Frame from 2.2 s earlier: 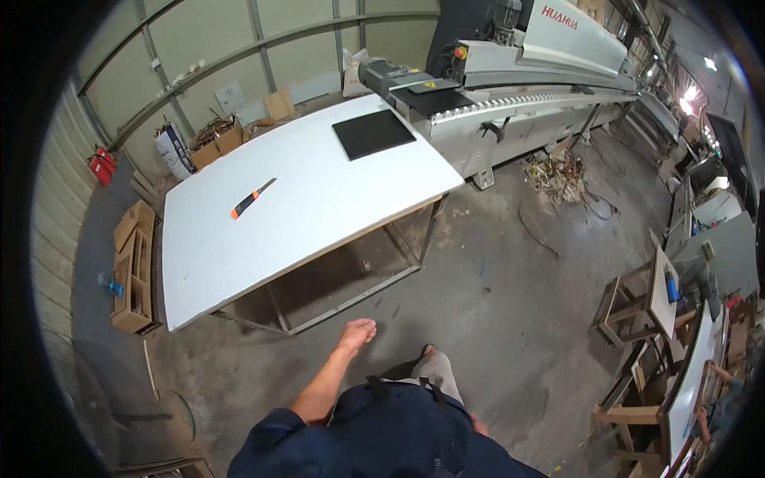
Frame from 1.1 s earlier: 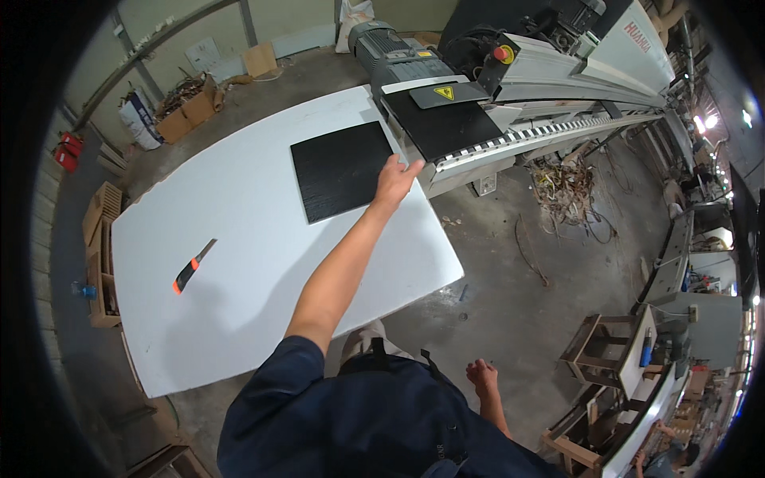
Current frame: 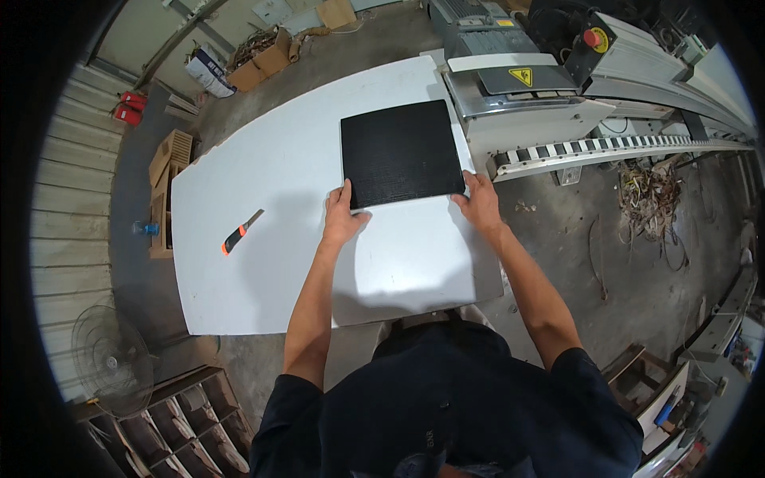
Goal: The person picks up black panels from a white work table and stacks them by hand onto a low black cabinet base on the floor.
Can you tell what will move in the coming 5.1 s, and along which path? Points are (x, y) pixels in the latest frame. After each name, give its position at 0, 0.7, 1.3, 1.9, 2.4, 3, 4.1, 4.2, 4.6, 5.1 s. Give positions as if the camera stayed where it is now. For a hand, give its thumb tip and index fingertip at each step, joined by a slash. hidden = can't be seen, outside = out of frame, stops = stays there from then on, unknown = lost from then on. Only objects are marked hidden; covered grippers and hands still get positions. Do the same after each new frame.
stack of black panels: (402, 155) (403, 191) (402, 217) (401, 215) (403, 210) (400, 212) (356, 196) (356, 196) (398, 211) (396, 212)
black wood-grain panel: (402, 153) (402, 192) (402, 218) (401, 216) (403, 211) (400, 213) (356, 196) (356, 196) hidden hidden
black wood-grain panel: hidden (680, 152) (680, 152) (680, 152) (680, 152) (680, 152) (417, 201) (395, 214) (376, 231) (373, 234)
left hand: (365, 211)/(348, 179) (362, 246)/(351, 217) (354, 270)/(348, 241) (351, 268)/(345, 238) (350, 267)/(346, 238) (355, 270)/(340, 239) (391, 222)/(395, 212) (370, 230)/(376, 221) (361, 260)/(347, 231) (360, 265)/(349, 238)
right hand: (457, 198)/(468, 173) (462, 239)/(469, 227) (456, 267)/(462, 252) (451, 264)/(463, 254) (456, 261)/(465, 249) (494, 200)/(491, 202) (494, 216)/(494, 217) (496, 220)/(496, 215) (468, 255)/(474, 238) (463, 258)/(470, 242)

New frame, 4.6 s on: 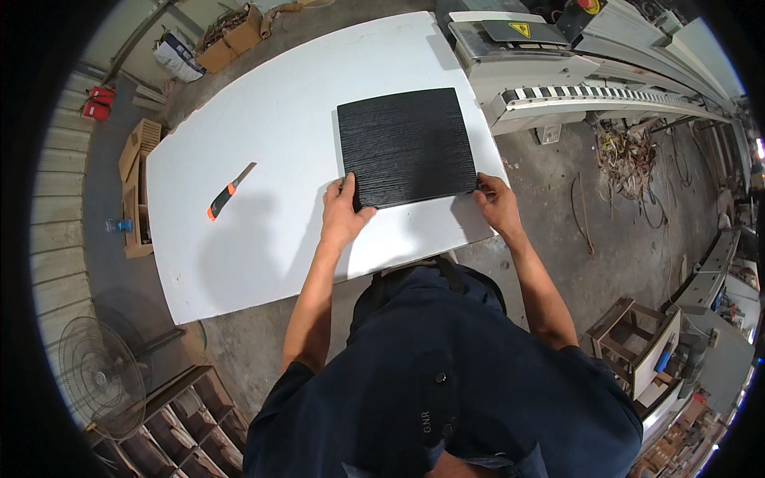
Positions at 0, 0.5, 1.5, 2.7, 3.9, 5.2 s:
left hand: (366, 207)/(348, 178) (365, 213)/(352, 184) (357, 193)/(338, 171) (345, 187)/(337, 172) (351, 190)/(340, 176) unknown
right hand: (478, 192)/(481, 176) (473, 195)/(478, 179) (461, 181)/(466, 181) (457, 181)/(461, 179) (462, 184)/(467, 182) (473, 197)/(474, 190)

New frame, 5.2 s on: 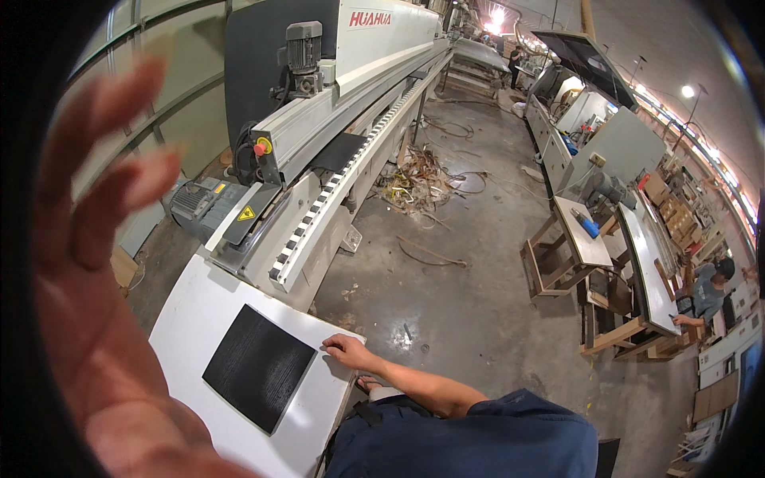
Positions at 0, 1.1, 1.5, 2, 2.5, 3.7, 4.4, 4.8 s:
black wood-grain panel: (338, 152) (338, 152) (338, 152) (233, 277) (193, 397) (202, 396) (192, 405) (191, 401)
left hand: (241, 411)/(83, 209) (163, 342)/(97, 251) (132, 353)/(67, 289) (270, 336)/(266, 338) (270, 356)/(268, 355) (286, 420)/(259, 419) (287, 421)/(262, 421) (284, 417)/(257, 417)
right hand: (326, 350)/(323, 344) (328, 330)/(326, 334) (295, 266)/(296, 282) (270, 261)/(268, 272) (301, 320)/(301, 325) (323, 351)/(318, 340) (318, 352)/(319, 343) (313, 335)/(317, 334)

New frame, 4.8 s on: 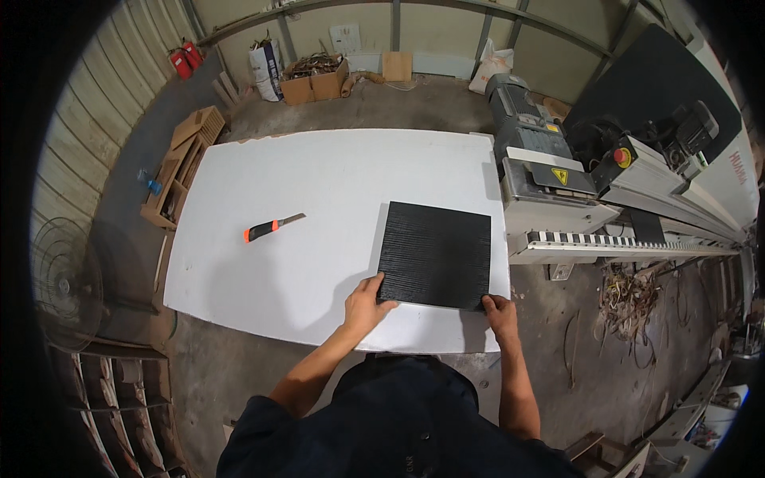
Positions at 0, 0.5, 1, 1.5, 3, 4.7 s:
stack of black panels: (435, 255) (426, 257) (423, 259) (428, 260) (433, 258) (450, 343)
black wood-grain panel: (435, 255) (481, 260) (487, 260) (466, 258) hidden hidden
black wood-grain panel: (647, 226) (647, 226) (647, 226) (594, 215) (413, 274) hidden
left hand: (392, 301)/(378, 274) (381, 286)/(371, 268) (377, 288)/(368, 272) (390, 280)/(375, 258) (385, 309)/(375, 274) (421, 318)/(431, 297)
right hand: (485, 296)/(485, 298) (478, 292)/(478, 300) (476, 292)/(476, 297) (562, 230)/(550, 242) (481, 315)/(491, 300) (498, 350)/(490, 366)

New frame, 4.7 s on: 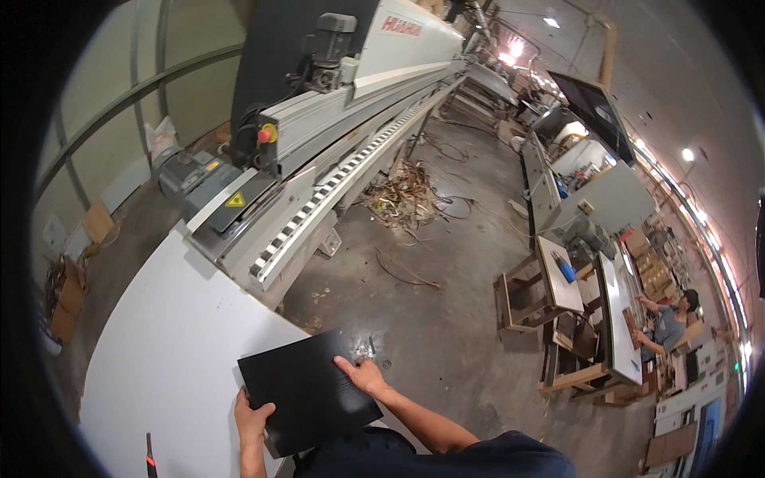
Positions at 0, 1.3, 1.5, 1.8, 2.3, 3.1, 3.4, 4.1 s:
stack of black panels: (310, 392) (222, 377) (225, 376) (229, 376) (307, 410) outside outside outside
left hand: (268, 408)/(255, 388) (220, 419)/(179, 399) (220, 422)/(194, 405) (220, 427)/(198, 408) (246, 427)/(237, 397) outside outside outside
right hand: (334, 360)/(351, 370) (288, 356)/(281, 325) (289, 354)/(283, 331) (289, 366)/(283, 335) (356, 428)/(362, 392) outside outside outside

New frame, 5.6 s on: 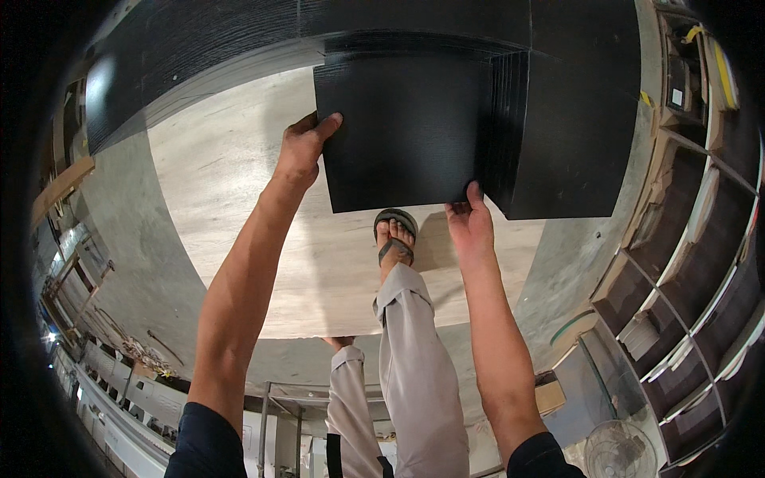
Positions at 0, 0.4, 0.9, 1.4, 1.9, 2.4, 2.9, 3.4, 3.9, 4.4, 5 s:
stack of black panels: (403, 131) (407, 122) (419, 113) (419, 113) (419, 113) hidden hidden hidden hidden hidden hidden
left hand: (342, 115)/(337, 115) (350, 106)/(346, 103) (357, 131)/(315, 120) (295, 402)/(300, 401) outside outside outside outside outside outside outside
right hand: (474, 186)/(467, 182) (477, 180)/(471, 172) (469, 257)/(459, 253) (455, 384)/(451, 380) (349, 349)/(353, 340) (253, 394)/(256, 386) (234, 379)/(237, 370) (211, 407)/(211, 406) (238, 465)/(240, 465) outside/(261, 476) outside

